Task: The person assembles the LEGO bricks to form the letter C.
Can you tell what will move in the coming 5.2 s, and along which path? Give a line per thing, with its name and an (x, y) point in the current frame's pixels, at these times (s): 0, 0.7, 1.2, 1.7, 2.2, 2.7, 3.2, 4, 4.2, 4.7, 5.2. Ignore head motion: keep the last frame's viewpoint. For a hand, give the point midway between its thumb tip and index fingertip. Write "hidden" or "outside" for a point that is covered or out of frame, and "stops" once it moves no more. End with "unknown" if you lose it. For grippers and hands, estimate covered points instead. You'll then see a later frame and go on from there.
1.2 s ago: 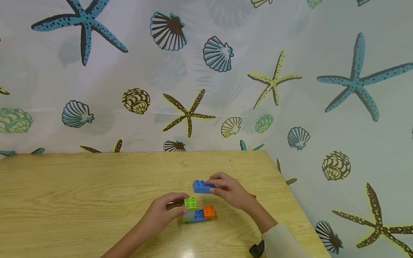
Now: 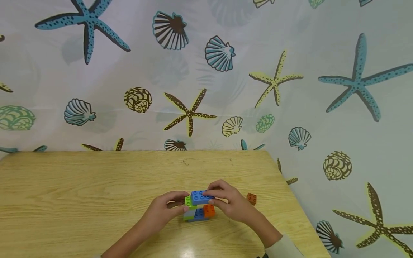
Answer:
small brown LEGO brick: (252, 199) (252, 199) (252, 199) (252, 199) (252, 199) (251, 198) (251, 198) (230, 198) (224, 201) (217, 204) (216, 203)
left hand: (181, 193) (181, 192) (181, 192) (182, 192) (189, 188) stops
right hand: (196, 191) (196, 192) (195, 192) (202, 187) (228, 182) (238, 190) (236, 193) (218, 193) (213, 195) (205, 198) (203, 197)

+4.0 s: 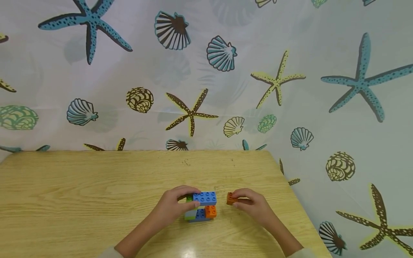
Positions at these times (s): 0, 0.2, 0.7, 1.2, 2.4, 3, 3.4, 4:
small brown LEGO brick: (232, 199) (225, 201) (219, 204) (218, 203) (218, 204) (218, 204) (218, 203) (212, 197)
left hand: (192, 191) (192, 191) (192, 191) (192, 191) (191, 189) (183, 197) (183, 197) (182, 191)
right hand: (220, 193) (214, 195) (206, 198) (205, 197) (205, 196) (206, 197) (206, 196) (202, 187)

